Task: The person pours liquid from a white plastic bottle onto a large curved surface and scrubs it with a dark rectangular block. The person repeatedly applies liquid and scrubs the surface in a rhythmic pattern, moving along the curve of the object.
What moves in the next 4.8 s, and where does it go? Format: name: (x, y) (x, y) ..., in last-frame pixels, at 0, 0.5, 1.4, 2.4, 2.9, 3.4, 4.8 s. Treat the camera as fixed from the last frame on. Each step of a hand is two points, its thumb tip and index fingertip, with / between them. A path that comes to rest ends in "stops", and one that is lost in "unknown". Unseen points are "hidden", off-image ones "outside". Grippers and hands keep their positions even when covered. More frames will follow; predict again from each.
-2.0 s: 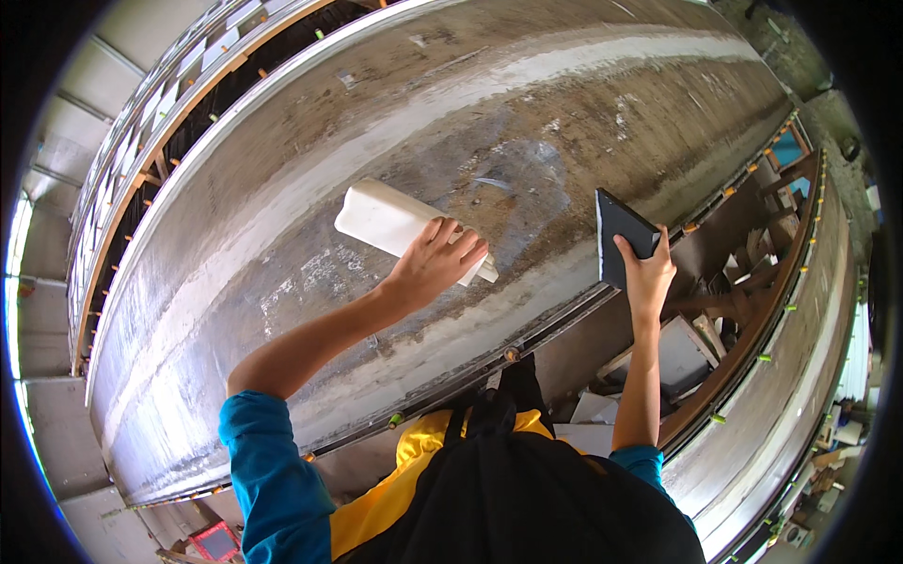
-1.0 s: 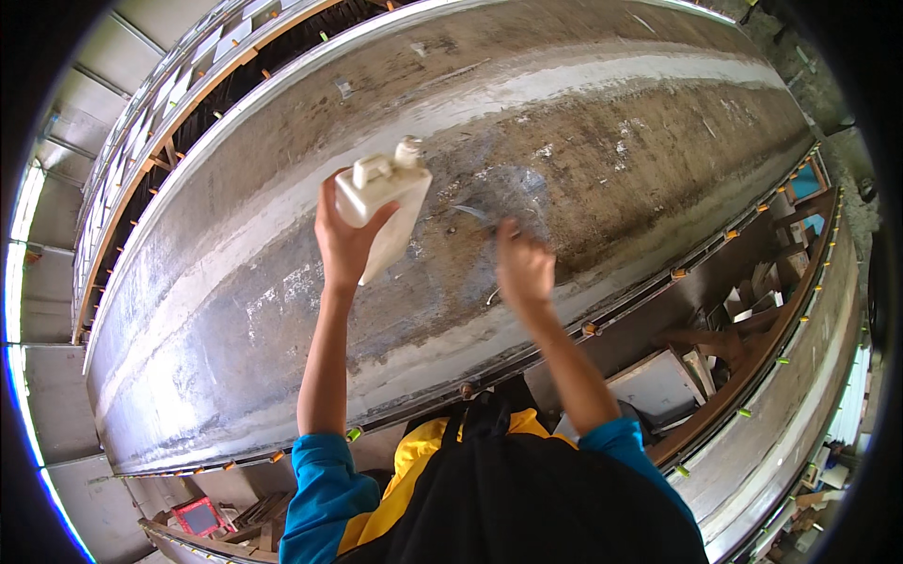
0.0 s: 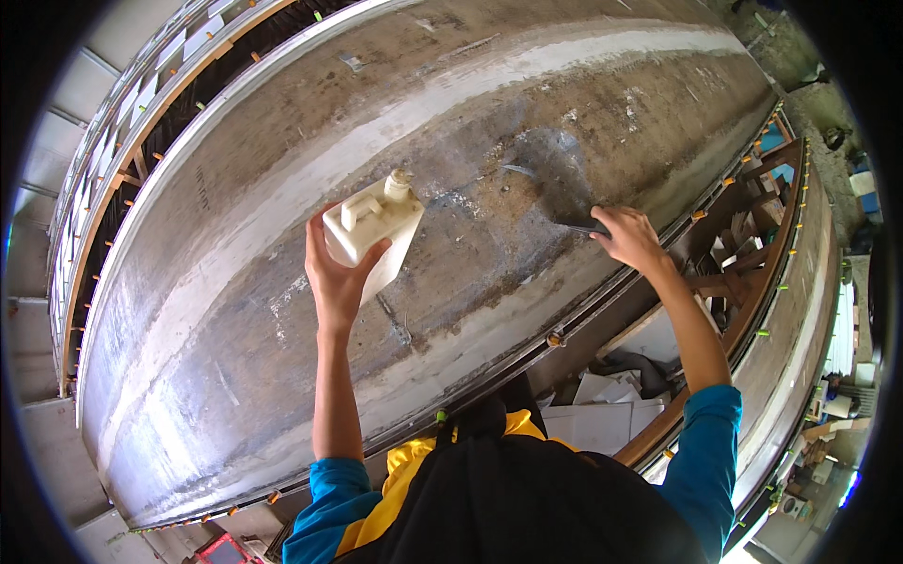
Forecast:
white plastic bottle: (377, 235) (376, 223) (399, 247) (387, 232) (394, 224) (400, 204) (370, 214)
dark rectangular scraper block: (581, 226) (487, 283) (525, 208) (464, 197) (505, 236) (551, 168) (438, 144)
left hand: (387, 240)/(335, 204) (386, 227)/(325, 202) (413, 250)/(342, 241) (406, 239)/(344, 223) (426, 228)/(390, 183) (451, 213)/(473, 180) (389, 225)/(331, 196)
right hand: (595, 238)/(589, 224) (509, 287)/(506, 275) (515, 205)/(497, 181) (473, 181)/(475, 176) (516, 221)/(508, 211) (558, 175)/(560, 147) (455, 147)/(438, 141)

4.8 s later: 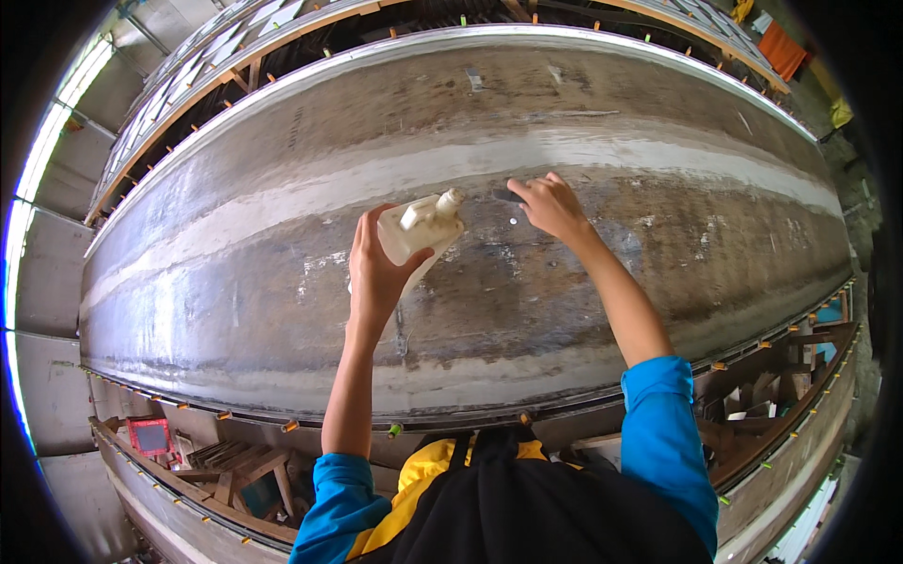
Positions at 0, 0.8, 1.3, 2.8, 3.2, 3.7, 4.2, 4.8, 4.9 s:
white plastic bottle: (416, 237) (418, 244) (422, 244) (421, 243) (419, 239) (405, 245) (436, 240) (503, 241) (506, 241)
dark rectangular scraper block: (511, 196) (545, 274) (531, 251) (561, 270) (510, 311) (555, 295) (600, 258) (581, 229) (559, 257)
left hand: (428, 253)/(390, 206) (429, 261)/(387, 214) (435, 262)/(393, 212) (429, 260)/(399, 211) (428, 254)/(392, 205) (416, 260)/(380, 212) (448, 255)/(408, 210) (511, 249)/(463, 212) (516, 248)/(471, 210)
right hand: (525, 205)/(511, 193) (555, 282)/(536, 268) (547, 256)/(540, 236) (574, 287)/(572, 271) (517, 296)/(539, 278) (567, 280)/(596, 258) (602, 241)/(629, 222) (585, 213)/(593, 190) (571, 235)/(572, 209)

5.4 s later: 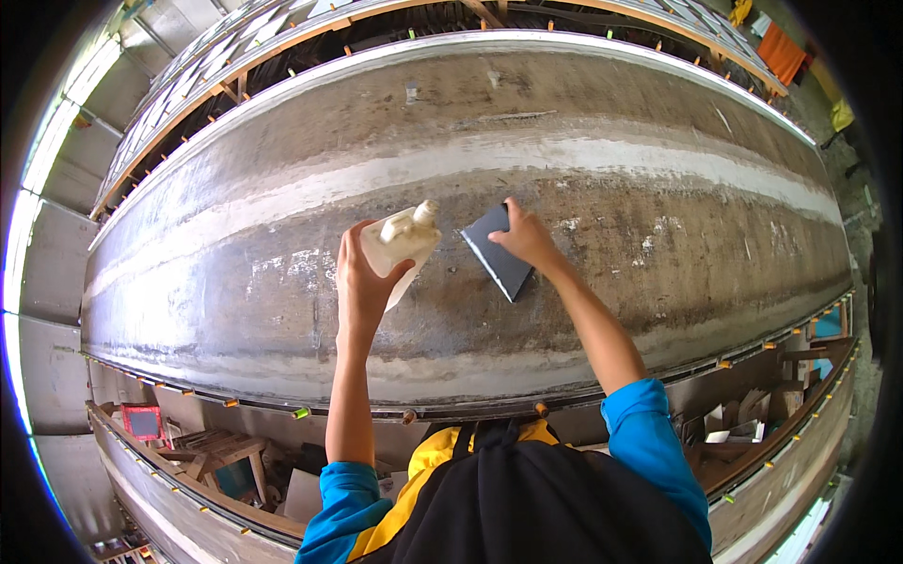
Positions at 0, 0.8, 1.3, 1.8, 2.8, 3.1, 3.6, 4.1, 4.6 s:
white plastic bottle: (399, 247) (373, 279) (375, 276) (373, 272) (420, 291) (489, 291) (647, 231) (521, 172) (480, 177)
dark rectangular scraper block: (498, 251) (527, 206) (493, 263) (467, 289) (611, 311) (680, 314) (751, 327) (708, 293) (568, 185)
left hand: (412, 264)/(374, 221) (396, 290)/(367, 245) (395, 291)/(368, 245) (397, 285)/(374, 238) (460, 317)/(490, 295) (527, 328)/(556, 314) (655, 268)/(684, 258) (558, 180)/(570, 144) (493, 177)/(464, 134)
right hand: (512, 230)/(531, 199) (532, 215)/(540, 188) (503, 283)/(498, 271) (480, 291)/(476, 280) (618, 322)/(627, 303) (689, 322)/(699, 307) (754, 336)/(765, 327) (715, 288)/(731, 276) (579, 195)/(586, 182)

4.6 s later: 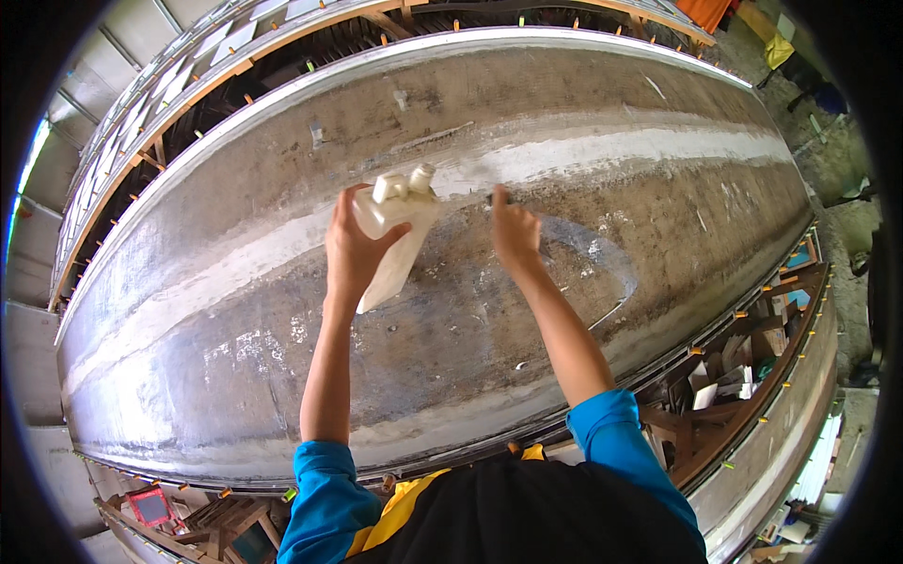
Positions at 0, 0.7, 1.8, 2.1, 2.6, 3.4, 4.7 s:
white plastic bottle: (394, 231) (344, 260) (313, 295) (320, 289) (339, 285) (348, 272) (348, 309)
dark rectangular scraper block: (495, 202) (497, 203) (492, 225) (447, 269) (484, 229) (534, 174) (439, 215)
left hand: (408, 228)/(367, 187) (360, 261)/(316, 229) (326, 301)/(276, 275) (335, 296)/(285, 271) (355, 293)/(303, 263) (365, 285)/(316, 253) (359, 307)/(299, 289)
right hand: (509, 211)/(514, 194) (513, 204)/(514, 193) (489, 236)/(502, 246) (439, 279)/(468, 280) (560, 198)/(573, 187) (532, 176)/(543, 174) (441, 235)/(441, 216)

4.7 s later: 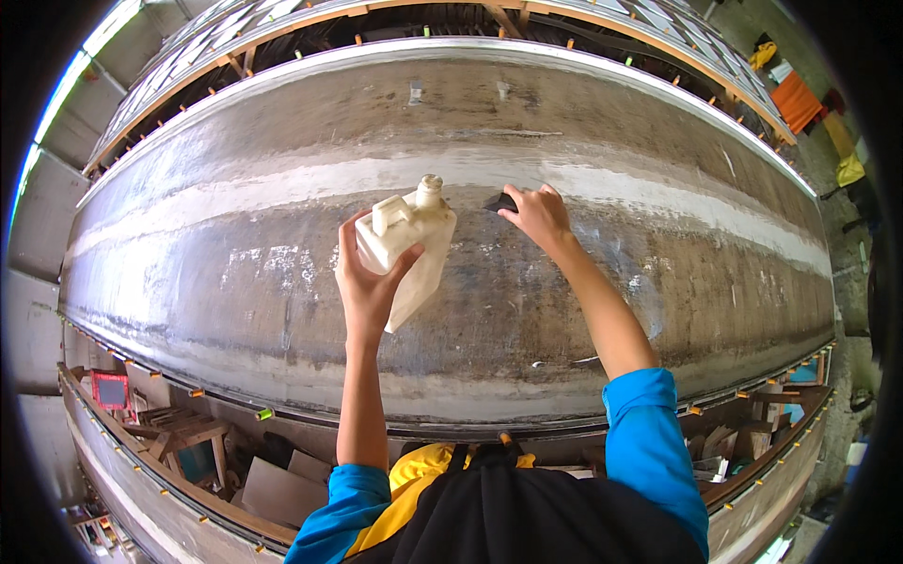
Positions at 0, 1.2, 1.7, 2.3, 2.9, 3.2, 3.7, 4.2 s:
white plastic bottle: (408, 247) (475, 247) (469, 246) (455, 250) (419, 287) (402, 305) (482, 288) (496, 268)
dark rectangular scraper block: (505, 203) (613, 312) (628, 286) (556, 335) (549, 328) (545, 327) (583, 323) (661, 324)
left hand: (420, 248)/(367, 213) (483, 248)/(452, 200) (481, 251)/(451, 200) (466, 254)/(434, 200) unknown
right hand: (501, 221)/(507, 205) (621, 294)/(627, 298) (623, 295)/(631, 289) (558, 323)/(580, 301) (555, 311)/(589, 292) (559, 315)/(594, 293) (593, 318)/(625, 298) (666, 316)/(692, 306)

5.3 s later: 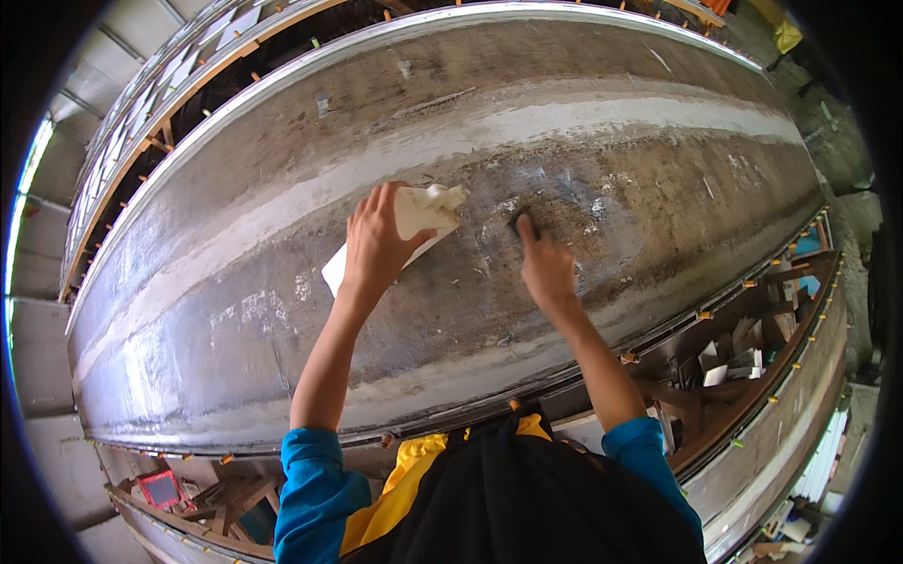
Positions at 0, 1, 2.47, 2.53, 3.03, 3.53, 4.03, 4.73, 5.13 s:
white plastic bottle: (401, 233) (353, 241) (439, 285) (448, 272) (479, 212) (412, 222) (333, 251) (340, 266) (364, 259)
dark rectangular scraper block: (522, 223) (465, 285) (616, 205) (625, 209) (651, 229) (531, 197) (589, 190) (499, 240) (465, 229)
left hand: (428, 235)/(403, 189) (374, 250)/(339, 206) (488, 271)/(498, 235) (496, 259)/(513, 226) (522, 215)/(541, 190) (451, 215)/(425, 173) (347, 249)/(312, 212) (355, 264)/(318, 223) (378, 256)/(340, 212)
right hand: (531, 255)/(524, 223) (498, 284)/(475, 266) (623, 204)/(633, 182) (632, 209)/(642, 188) (657, 229)/(670, 211) (530, 227)/(539, 198) (577, 193)/(589, 170) (522, 265)/(519, 244) (492, 235)/(471, 221)

